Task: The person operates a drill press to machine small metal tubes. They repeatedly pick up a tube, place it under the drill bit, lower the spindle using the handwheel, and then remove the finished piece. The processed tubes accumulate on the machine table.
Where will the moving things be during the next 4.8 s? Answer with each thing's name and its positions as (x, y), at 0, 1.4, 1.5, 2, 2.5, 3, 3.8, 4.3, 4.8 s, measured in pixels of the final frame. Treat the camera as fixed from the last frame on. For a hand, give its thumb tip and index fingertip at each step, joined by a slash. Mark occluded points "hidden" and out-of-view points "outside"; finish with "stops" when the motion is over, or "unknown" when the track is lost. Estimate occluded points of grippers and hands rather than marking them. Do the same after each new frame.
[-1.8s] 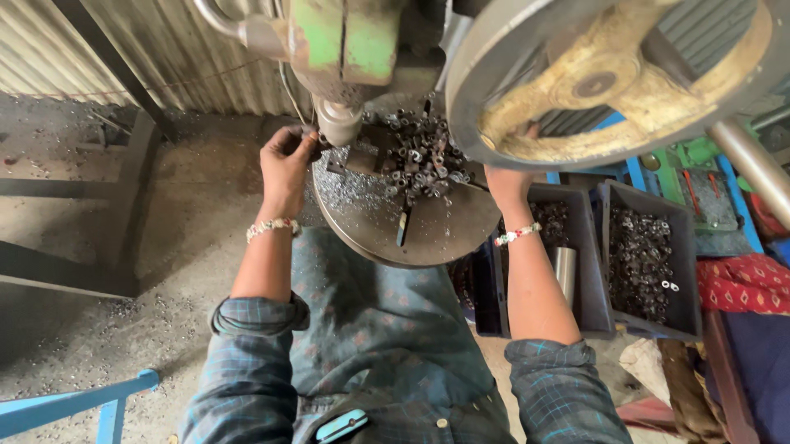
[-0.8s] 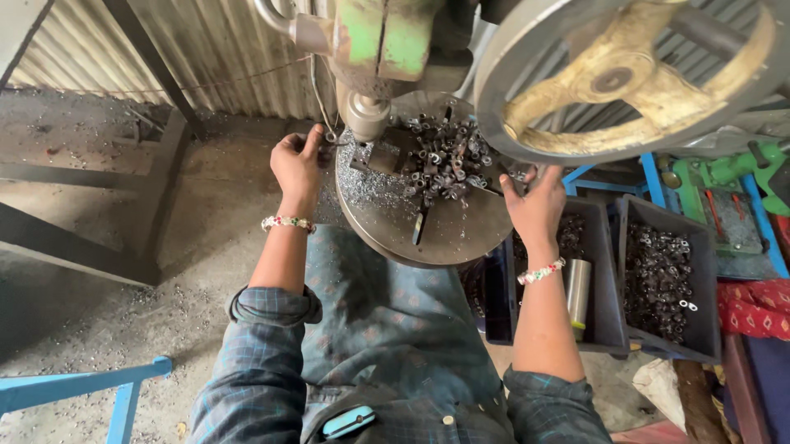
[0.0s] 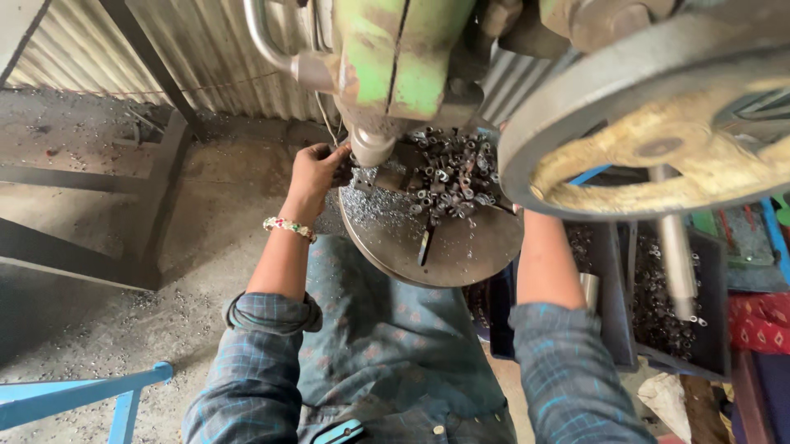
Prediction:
steel feed lever: (667, 216) (566, 117) (566, 116) (568, 126) (564, 143) (546, 188) (544, 188) (635, 201) (543, 197)
small metal tube piece: (347, 160) hidden hidden (414, 243) stops
small metal tube piece: hidden (427, 166) (430, 161) (328, 206) (335, 152) (338, 160) (346, 156) (347, 150) (331, 155)
left hand: (348, 144)/(346, 157) (435, 174)/(429, 174) (431, 164)/(429, 168) (352, 196)/(337, 190) (331, 152)/(332, 145) (336, 160)/(336, 150) (342, 152)/(341, 143) (351, 147)/(349, 145) (326, 143)/(322, 160)
right hand: (500, 126)/(533, 112) (511, 188)/(549, 173) (510, 188)/(546, 174) (511, 188)/(554, 166) (515, 187)/(548, 179) (516, 181)/(539, 187) (516, 182)/(536, 184) (506, 79)/(589, 46) (514, 200)/(550, 185)

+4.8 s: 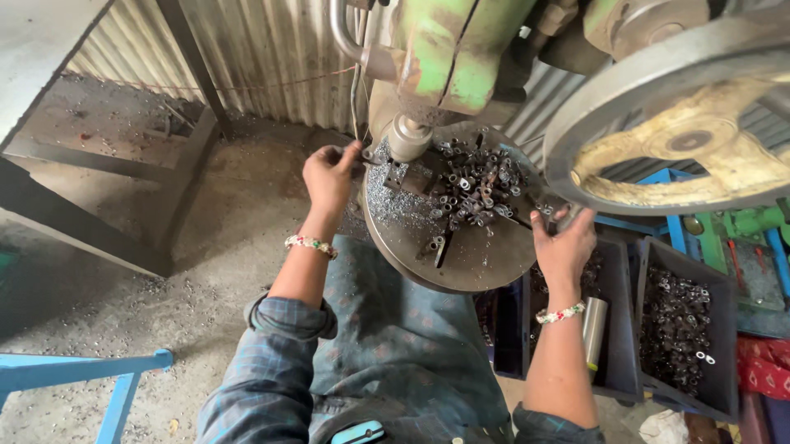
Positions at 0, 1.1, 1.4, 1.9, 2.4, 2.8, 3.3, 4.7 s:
steel feed lever: (562, 215) (599, 143) (662, 215) (577, 217) (596, 145) (593, 144) (593, 145) (595, 133)
small metal tube piece: (362, 157) (379, 165) (379, 154) (319, 162) (424, 244) hidden hidden (424, 243)
small metal tube piece: hidden hidden hidden hidden hidden (441, 192) (442, 199) (375, 156)
left hand: (358, 144)/(352, 160) (381, 151)/(382, 164) (386, 143)/(388, 154) (307, 164)/(308, 178) (433, 243)/(423, 236) (438, 203)/(437, 201) (444, 214)/(441, 195) (378, 154)/(372, 159)
right hand: (532, 215)/(569, 204) (524, 182)/(577, 173) (530, 102)/(591, 74) (537, 221)/(580, 205) (532, 212)/(573, 200) (530, 213)/(568, 204) (533, 211)/(571, 202) (525, 161)/(568, 143)

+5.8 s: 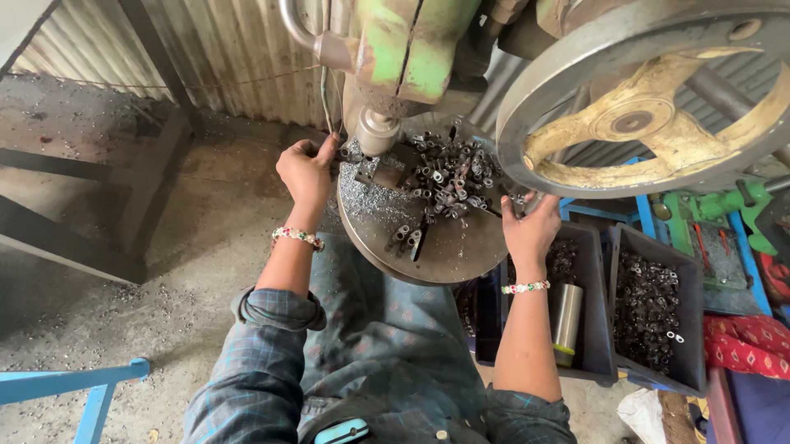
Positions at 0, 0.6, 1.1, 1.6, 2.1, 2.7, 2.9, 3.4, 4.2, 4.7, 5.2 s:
steel feed lever: (575, 111) (566, 107) (529, 192) (562, 138) (555, 130) (559, 140) (553, 173) (555, 191) (550, 196) (568, 96) (542, 192)
small metal tube piece: (343, 152) (355, 155) (317, 144) (379, 229) (383, 228) stops
small metal tube piece: hidden hidden hidden hidden (413, 172) (319, 200) (331, 155) (348, 151) (352, 153) (353, 151) (332, 152)
left hand: (337, 137)/(324, 159) (357, 140)/(352, 155) (296, 122)/(300, 140) (393, 231)/(377, 233) (418, 170)/(406, 176) (338, 193)/(331, 181) (327, 155)/(328, 147) (349, 150)/(346, 141) (349, 152)/(354, 148) (353, 149)/(354, 145) (326, 139)/(329, 144)
right hand: (505, 200)/(540, 189) (493, 142)/(541, 117) (500, 183)/(532, 170) (510, 196)/(531, 190) (507, 194)/(531, 197) (510, 192)/(533, 187) (511, 186)/(534, 190) (516, 191)/(539, 191) (513, 194)/(547, 176) (497, 121)/(554, 95) (505, 192)/(545, 179)

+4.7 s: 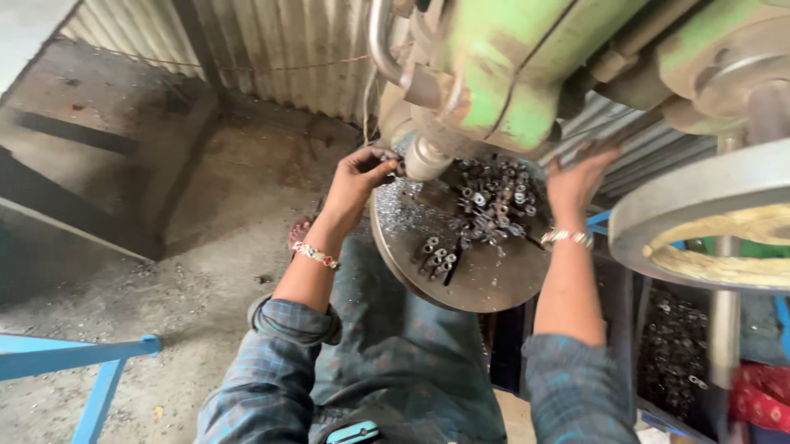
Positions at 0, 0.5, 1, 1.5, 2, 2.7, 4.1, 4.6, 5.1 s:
steel feed lever: (632, 128) (589, 227) (589, 235) (592, 189) (588, 173) (590, 222) hidden (602, 193) (594, 218)
small metal tube piece: (394, 165) (371, 166) (382, 173) (395, 170) (390, 166) (422, 234) (415, 237) stops
small metal tube piece: hidden hidden hidden hidden hidden hidden (373, 176) (383, 167) (385, 153)
left hand: (394, 163)/(395, 159) (367, 151)/(369, 156) (377, 150)/(377, 162) (396, 155)/(393, 165) (383, 141)/(379, 150) (424, 245)/(428, 228) (385, 171)/(381, 163) (386, 167)/(385, 153) (384, 152)/(392, 146)
right hand: (547, 145)/(616, 125) (548, 222)/(594, 214) (551, 236)/(597, 222) (539, 191)/(579, 180) (542, 161)/(584, 150) (554, 219)/(578, 223) (539, 184)/(558, 188) (553, 208)/(577, 218) (556, 212)/(578, 219)

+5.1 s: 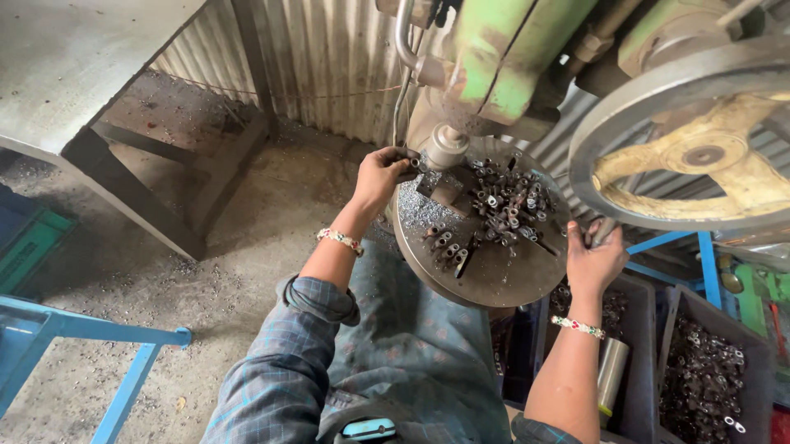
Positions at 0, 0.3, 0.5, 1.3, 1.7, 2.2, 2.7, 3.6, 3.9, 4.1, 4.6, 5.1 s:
steel feed lever: (607, 229) (608, 234) (601, 230) (602, 221) (635, 181) (585, 225) (677, 245) (627, 179) (628, 174) (631, 171) (632, 184) (595, 237)
small metal tube piece: (410, 160) (417, 168) (419, 167) (397, 157) (405, 169) (412, 173) (412, 167) (442, 241) (437, 237) (434, 234) (426, 227) (426, 227)
small metal tube piece: hidden hidden hidden hidden hidden hidden hidden hidden (473, 215) (473, 214) (394, 162) (411, 171)
left hand: (410, 159)/(417, 155) (409, 164)/(416, 160) (414, 166)/(424, 163) (397, 143)/(398, 145) (401, 151)/(397, 166) (414, 160)/(414, 168) (421, 155)/(421, 162) (455, 243)/(451, 234) (480, 228)/(476, 223) (476, 226)/(474, 217) (399, 163)/(393, 157) (410, 161)/(408, 164)
right hand: (570, 223)/(591, 230) (573, 225)/(592, 230) (568, 219)/(585, 230) (555, 222)/(606, 216) (562, 250)/(600, 248) (548, 210)/(583, 198) (558, 137)/(601, 130) (567, 235)/(589, 242) (565, 233)/(589, 239) (567, 232)/(590, 240) (569, 231)/(592, 238) (559, 220)/(575, 223)

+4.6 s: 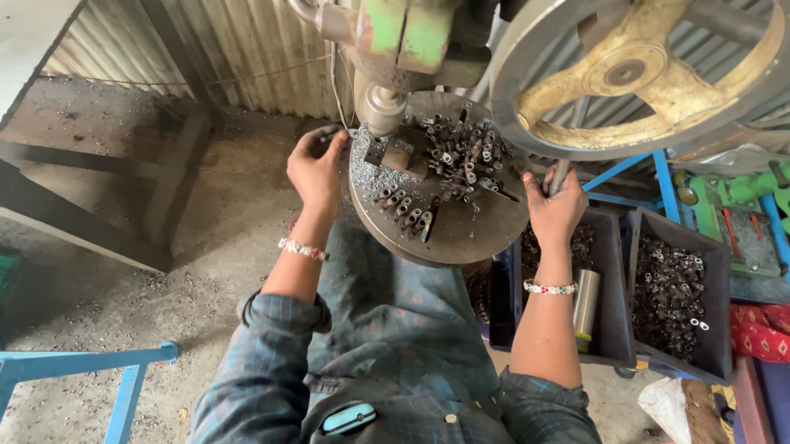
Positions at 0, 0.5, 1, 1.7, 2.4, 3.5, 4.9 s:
steel feed lever: (578, 117) (551, 176) (629, 182) (572, 125) (625, 189) (572, 107) (545, 181)
small metal tube piece: (338, 133) (360, 139) (357, 134) (357, 148) (357, 141) (434, 240) (434, 240)
small metal tube piece: hidden hidden hidden hidden hidden (450, 173) (359, 134)
left hand: (342, 133)/(336, 128) (356, 130)/(355, 133) (360, 129)/(363, 129) (350, 126)/(349, 140) (364, 123)/(364, 130) (454, 198)/(460, 183) (357, 133)/(362, 129)
right hand: (525, 175)/(547, 178) (515, 165)/(531, 165) (514, 82)/(552, 58) (515, 188)/(553, 175) (520, 76)/(547, 67) (518, 176)/(544, 172) (516, 168)/(531, 157)

